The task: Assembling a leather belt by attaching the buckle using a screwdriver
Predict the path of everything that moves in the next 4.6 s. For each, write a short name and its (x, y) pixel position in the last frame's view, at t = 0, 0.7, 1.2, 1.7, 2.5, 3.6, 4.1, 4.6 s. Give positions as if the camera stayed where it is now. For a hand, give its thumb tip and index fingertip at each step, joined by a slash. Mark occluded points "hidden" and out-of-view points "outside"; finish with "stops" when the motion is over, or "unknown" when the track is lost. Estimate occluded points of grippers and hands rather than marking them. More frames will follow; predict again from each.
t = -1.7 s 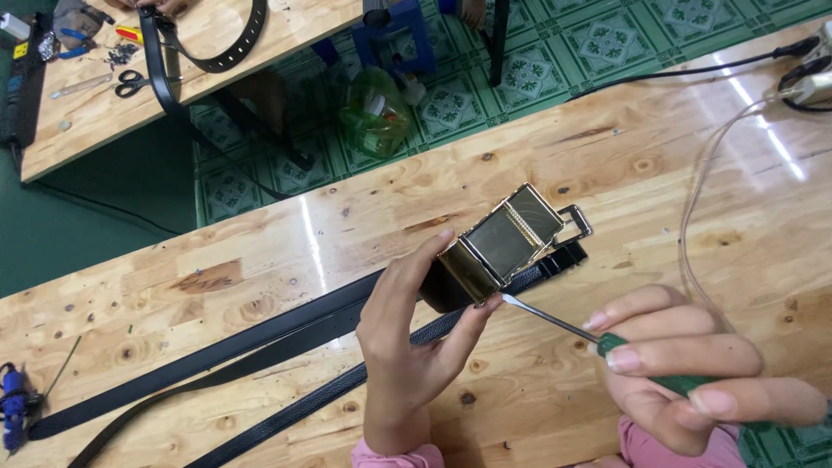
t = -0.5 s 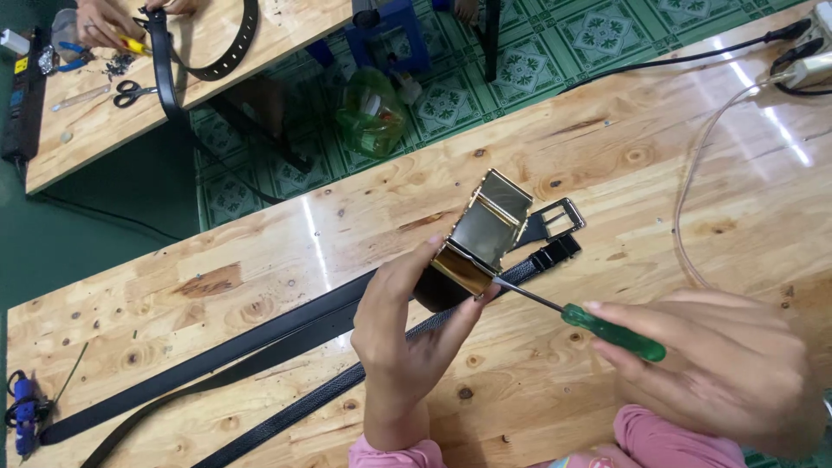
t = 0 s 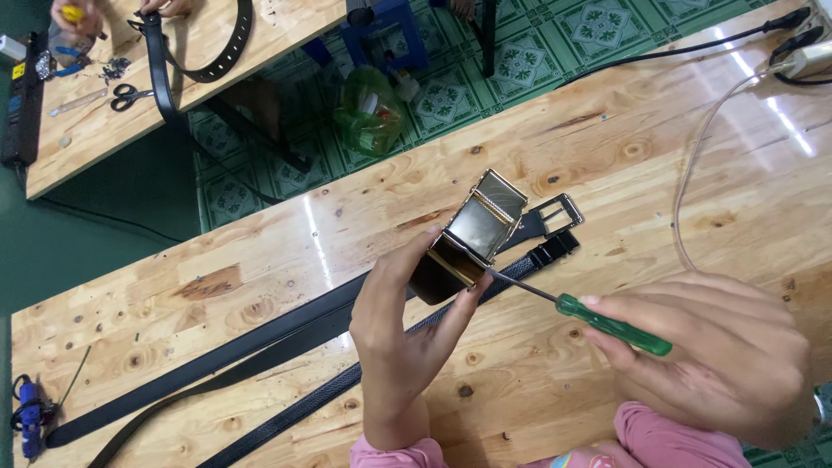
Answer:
green-handled screwdriver: (575, 308) (573, 308) (574, 303) (569, 292) (565, 281) (557, 279) (560, 292) (564, 286)
black leather belt with gold buckle: (293, 321) (297, 316) (302, 315) (304, 313) (307, 311) (308, 311) (298, 318) (292, 318)
left hand: (482, 278)/(433, 236) (476, 275)/(424, 234) (477, 277)/(425, 236) (476, 275)/(422, 237) (477, 273)/(418, 238) (475, 281)/(420, 247) (481, 289)/(421, 257) (497, 299)/(440, 278)
right hand: (582, 325)/(591, 301) (573, 336)/(613, 300) (567, 330)/(595, 302) (568, 315)/(586, 282) (573, 302)/(580, 262) (561, 305)/(564, 253) (569, 323)/(576, 265) (575, 270)/(559, 224)

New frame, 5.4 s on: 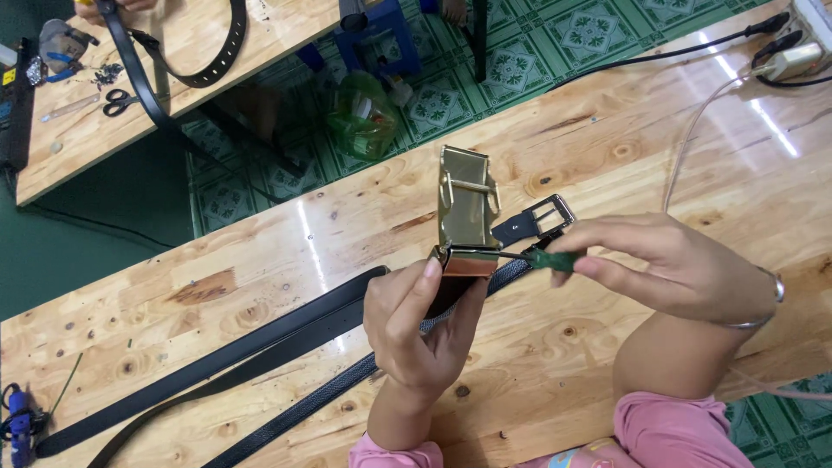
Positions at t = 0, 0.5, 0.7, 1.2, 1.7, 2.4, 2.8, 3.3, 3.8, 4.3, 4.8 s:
green-handled screwdriver: (538, 259) (535, 249) (539, 257) (533, 278) (549, 291) (527, 273) (528, 278) (525, 286) (533, 282) (657, 210) (722, 275)
black leather belt with gold buckle: (289, 322) (287, 324) (290, 321) (296, 316) (306, 310) (303, 313) (302, 316) (300, 317) (302, 315) (313, 314) (322, 304)
left hand: (478, 275)/(429, 274) (481, 282)/(428, 289) (479, 282)/(420, 281) (466, 281)/(391, 259) (476, 297)/(421, 275) (471, 265)/(416, 243) (471, 271)/(416, 240) (468, 275)/(418, 241) (484, 274)/(431, 230) (520, 328)/(510, 295) (496, 344)/(442, 315)
right hand: (583, 263)/(548, 256) (575, 265)/(553, 231) (571, 278)/(553, 242) (535, 289)/(538, 258) (534, 294)/(523, 281) (541, 254)/(537, 307) (540, 258)/(536, 312) (542, 280)/(537, 314) (532, 287)/(534, 295) (582, 287)/(625, 260) (608, 311)/(660, 301)

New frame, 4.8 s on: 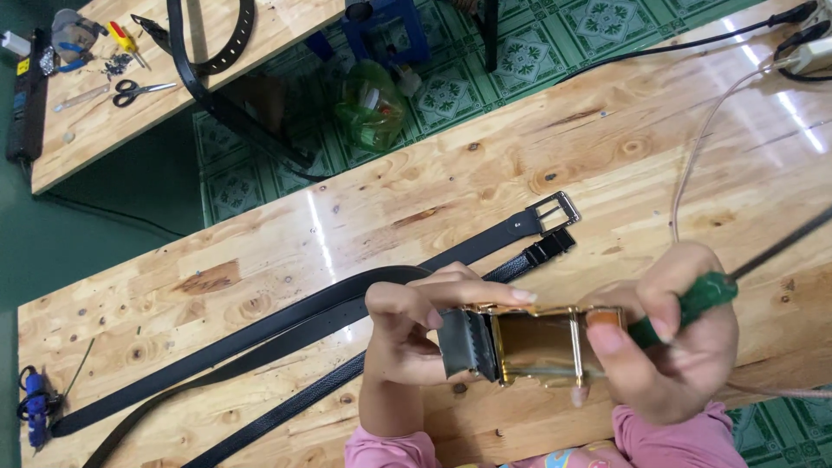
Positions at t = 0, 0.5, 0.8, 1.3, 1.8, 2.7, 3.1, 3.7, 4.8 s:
green-handled screwdriver: (712, 290) (699, 298) (696, 298) (682, 283) (685, 253) (676, 271) (669, 254) (669, 285) (700, 349)
black leather belt with gold buckle: (302, 309) (320, 303) (316, 302) (299, 308) (282, 315) (287, 317) (299, 310) (298, 308) (306, 302)
left hand: (476, 353)/(424, 322) (470, 363)/(425, 310) (472, 366)/(426, 313) (472, 357)/(434, 332) (467, 349)/(415, 312) (495, 321)/(448, 305) (453, 329)/(462, 285) (470, 357)/(467, 289) (489, 345)/(488, 297)
right hand: (593, 322)/(648, 314) (597, 373)/(638, 336) (607, 368)/(642, 338) (600, 348)/(630, 323) (604, 325)/(641, 287) (511, 310)/(624, 283) (516, 328)/(609, 275) (505, 327)/(612, 289) (571, 301)/(528, 293)

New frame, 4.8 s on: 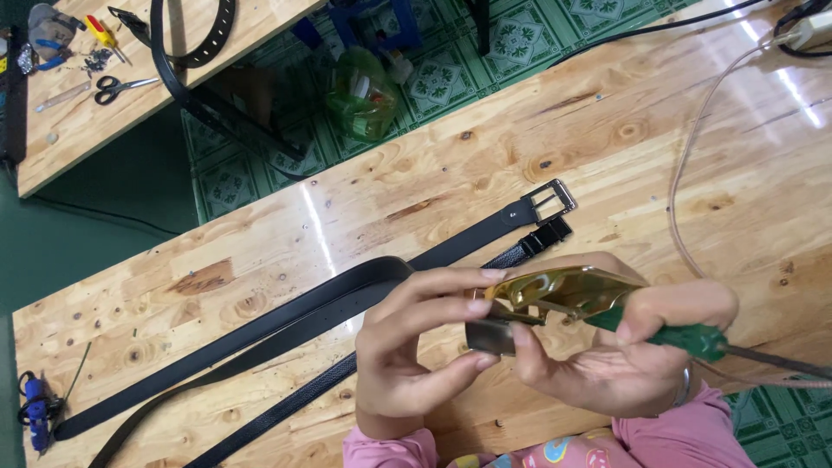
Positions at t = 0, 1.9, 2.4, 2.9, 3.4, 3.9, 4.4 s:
green-handled screwdriver: (705, 342) (688, 323) (677, 327) (659, 340) (648, 353) (636, 330) (636, 335)
left hand: (489, 352)/(486, 303) (476, 343)/(452, 291) (471, 345)/(464, 293) (466, 347)/(469, 276) (469, 358)/(478, 284) (470, 324)/(466, 270) (470, 318)/(459, 273)
right hand: (571, 295)/(528, 287) (559, 327)/(527, 268) (520, 326)/(619, 317) (494, 356)/(555, 292) (506, 355)/(584, 354) (500, 337)/(581, 316) (500, 326)/(586, 317)

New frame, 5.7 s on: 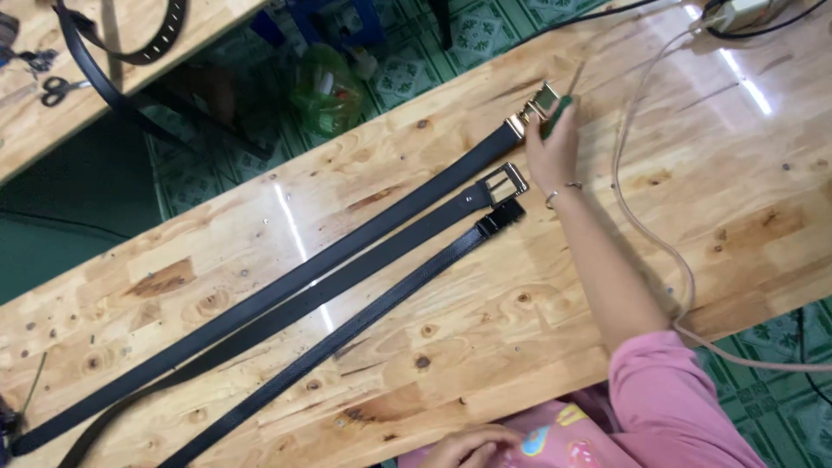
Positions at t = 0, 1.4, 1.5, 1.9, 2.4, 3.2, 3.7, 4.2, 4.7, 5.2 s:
green-handled screwdriver: (563, 104) (543, 156) (542, 156) (554, 153) (511, 177) (497, 188) (491, 190) (482, 190) (478, 190) (486, 183)
black leather belt with gold buckle: (299, 277) (317, 261) stops
right hand: (533, 112)/(550, 111) (538, 167)/(550, 154) (539, 168)/(549, 154) (554, 161)/(558, 149) (522, 165)/(519, 167) (497, 182)/(495, 184) (485, 196)/(490, 173) (487, 195)/(483, 176) (478, 196)/(471, 178) (487, 188)/(485, 169)

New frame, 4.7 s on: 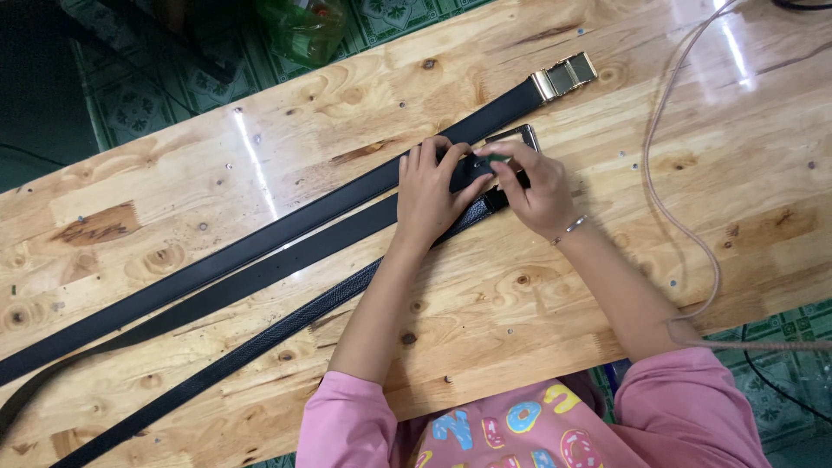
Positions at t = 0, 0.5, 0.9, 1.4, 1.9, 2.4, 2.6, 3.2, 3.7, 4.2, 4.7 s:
green-handled screwdriver: (494, 159) (504, 151) (502, 149) (502, 151) (503, 152) (499, 157) (547, 155) (532, 151) (533, 154) stops
left hand: (487, 181)/(467, 154) (488, 181)/(466, 154) (487, 182)/(467, 154) (488, 180)/(466, 154) (486, 182)/(465, 155) (485, 184)/(469, 156) (492, 185)/(474, 158) (511, 213)/(481, 194) stops
right hand: (492, 165)/(488, 143) (503, 156)/(505, 133) (505, 154)/(503, 129) (500, 156)/(502, 134) (502, 157)/(505, 136) (497, 163)/(502, 140) (553, 141)/(565, 114) (549, 122)/(550, 106) (557, 124)/(552, 112) (560, 121)/(550, 120) (547, 130)/(542, 118)

